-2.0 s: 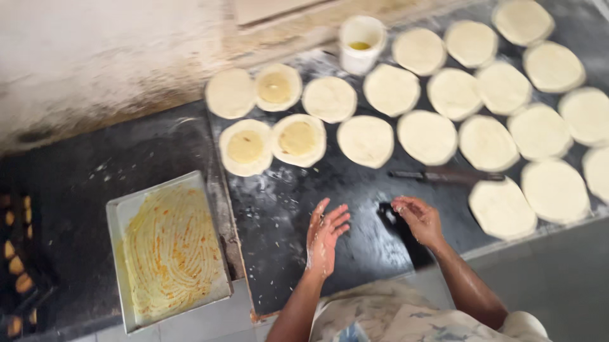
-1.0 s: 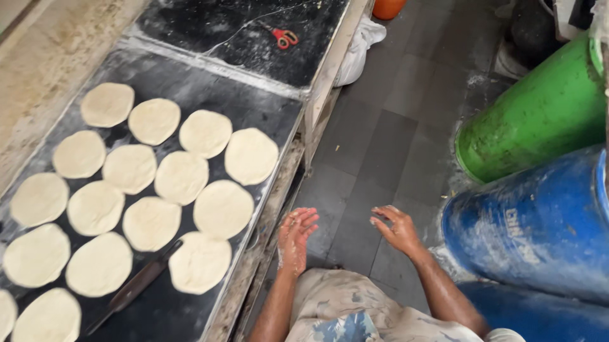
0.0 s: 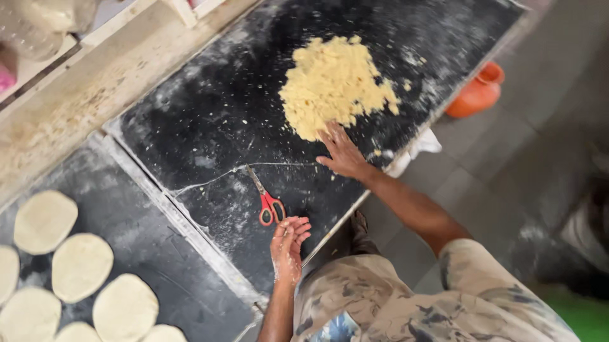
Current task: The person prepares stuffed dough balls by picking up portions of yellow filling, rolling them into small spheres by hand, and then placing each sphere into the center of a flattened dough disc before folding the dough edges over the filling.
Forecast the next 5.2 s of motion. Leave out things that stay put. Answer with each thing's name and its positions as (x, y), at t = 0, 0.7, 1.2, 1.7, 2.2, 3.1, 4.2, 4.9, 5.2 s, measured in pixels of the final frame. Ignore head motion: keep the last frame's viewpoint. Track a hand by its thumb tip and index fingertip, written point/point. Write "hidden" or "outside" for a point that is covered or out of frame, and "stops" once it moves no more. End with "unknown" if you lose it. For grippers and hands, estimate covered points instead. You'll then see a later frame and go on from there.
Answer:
yellow filling ball: hidden (340, 125) (373, 87) (414, 66) (438, 69) (429, 83) (391, 114) stops
left hand: (290, 227)/(295, 219) (313, 173)/(313, 168) (312, 128)/(322, 111) (325, 129)/(336, 109) (343, 124)/(350, 106) (347, 124)/(344, 122) (321, 156)/(322, 149) (330, 150)/(331, 146) (331, 145)/(330, 140)
right hand: (318, 157)/(321, 129) (328, 156)/(319, 146) (351, 115)/(344, 112) (359, 97)/(344, 105) (368, 112)/(358, 116) (377, 126)/(364, 120) (363, 128)/(352, 112) (354, 90)/(358, 74) (381, 112)/(384, 91)

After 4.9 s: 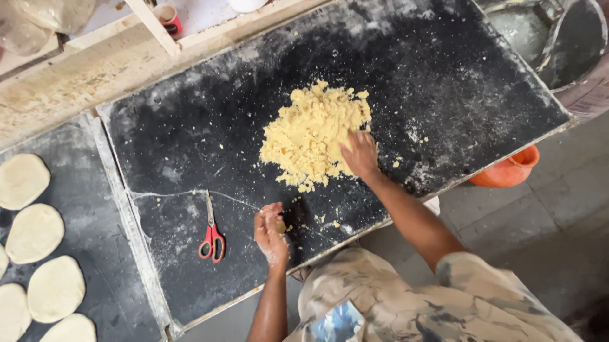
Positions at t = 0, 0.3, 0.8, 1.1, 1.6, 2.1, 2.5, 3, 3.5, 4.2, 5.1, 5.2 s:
yellow filling ball: (282, 226) (282, 226) (282, 226) (282, 226) (282, 226) (282, 226) (282, 226) (282, 226) (282, 226) (282, 226) (276, 206) (261, 221)
yellow filling ball: hidden (361, 174) (358, 177) (312, 177) (331, 187) (325, 196) (317, 202) (305, 201) (304, 200) (315, 212) (248, 303) (233, 331)
left hand: (268, 215)/(274, 210) (270, 211)/(274, 204) (301, 193)/(304, 184) (287, 171)/(303, 160) (302, 177)/(313, 164) (318, 174)/(318, 172) (286, 176)/(327, 173) (272, 179)/(309, 167) (291, 181)/(296, 172) (285, 190)/(319, 178) (228, 295)/(234, 292) (215, 329)/(221, 324)
right hand: (339, 147)/(349, 131) (355, 182)/(369, 159) (348, 180)/(355, 171) (323, 181)/(330, 169) (333, 166)/(325, 168) (330, 194)/(324, 189) (321, 201)/(314, 192) (302, 208)/(299, 201) (313, 203)/(304, 180) (312, 200)/(305, 199) (274, 200)/(275, 200) (260, 199)/(259, 201)

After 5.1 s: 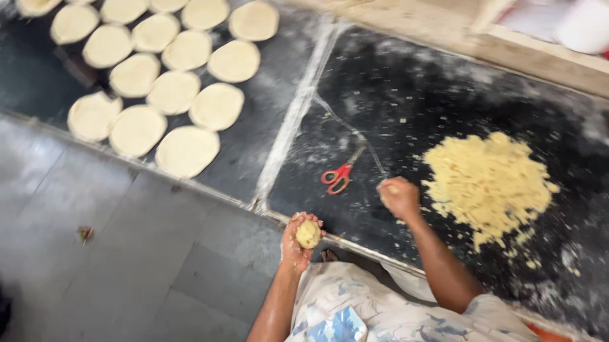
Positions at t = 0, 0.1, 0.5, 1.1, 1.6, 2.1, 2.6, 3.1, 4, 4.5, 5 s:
yellow filling ball: (390, 192) (374, 191) (251, 182) (133, 144) (79, 58) (109, 48) (100, 39) (90, 30) stops
yellow filling ball: (307, 234) (278, 241) (178, 248) (56, 182) outside outside outside outside hidden hidden outside
left hand: (300, 215)/(305, 218) (274, 226)/(279, 228) (187, 239)/(192, 239) (78, 180)/(94, 181) (32, 126)/(43, 123) (3, 86)/(12, 87) (27, 64)/(41, 66) (20, 14)/(53, 12) (5, 2)/(32, 0) (5, 12)/(35, 13) (3, 42)/(29, 42)
right hand: (381, 188)/(381, 188) (375, 177)/(372, 178) (270, 169)/(265, 169) (163, 137)/(158, 140) (106, 56)/(105, 59) (128, 46)/(130, 43) (110, 42)/(120, 22) (35, 20)/(32, 13) outside outside (93, 79)/(103, 75)

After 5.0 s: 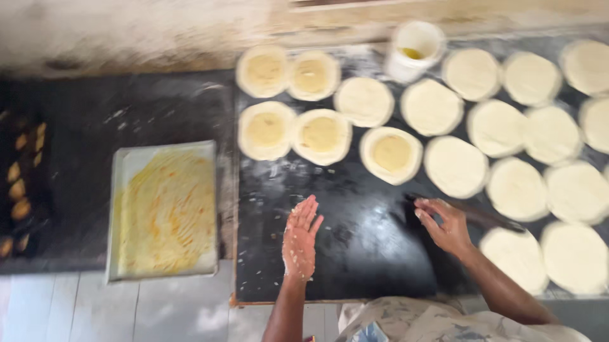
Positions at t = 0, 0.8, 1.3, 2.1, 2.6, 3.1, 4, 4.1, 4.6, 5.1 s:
left hand: (291, 221)/(303, 202) (587, 328)/(602, 329) outside outside outside outside outside outside outside outside
right hand: (417, 213)/(417, 201) outside outside outside outside outside outside outside outside outside

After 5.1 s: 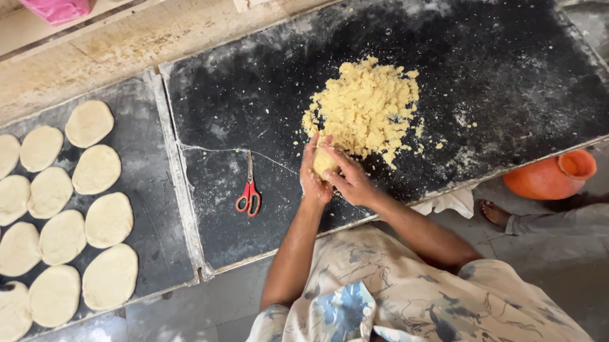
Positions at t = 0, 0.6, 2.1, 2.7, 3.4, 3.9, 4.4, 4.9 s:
yellow filling ball: (324, 161) (334, 182) hidden (299, 207) stops
yellow filling ball: hidden hidden hidden (367, 154) (344, 165) (345, 167) stops
left hand: (310, 149)/(320, 135) (320, 165)/(335, 164) (310, 181)/(300, 169) (318, 176)/(315, 165) (319, 147)/(351, 141) (333, 147)/(344, 138) (333, 153)/(346, 154) (313, 153)/(338, 144)
right hand: (330, 169)/(325, 148) (349, 173)/(346, 167) (354, 133)/(360, 117) (361, 164)/(361, 147) (344, 159)/(343, 150) (353, 167)/(349, 145) (362, 159)/(355, 153) (367, 156)/(351, 141)

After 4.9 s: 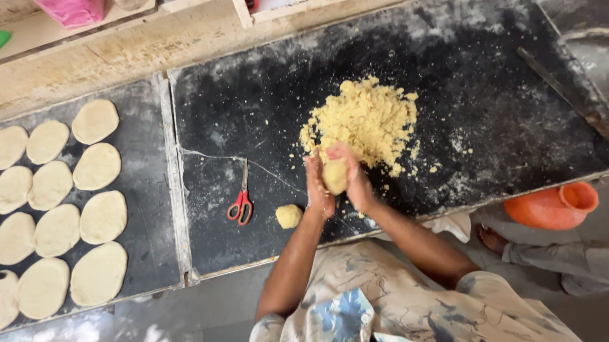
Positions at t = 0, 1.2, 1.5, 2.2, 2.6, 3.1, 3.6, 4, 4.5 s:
yellow filling ball: (288, 216) (297, 200) (241, 224) (59, 293) outside outside outside outside outside
yellow filling ball: (334, 175) (253, 285) (199, 333) outside outside outside outside outside outside
left hand: (300, 160)/(327, 153) (235, 278)/(241, 277) (183, 328)/(187, 323) outside outside outside outside outside outside
right hand: (351, 166)/(337, 150) (294, 203)/(292, 196) (242, 210)/(236, 209) (59, 283)/(60, 286) outside outside outside outside outside

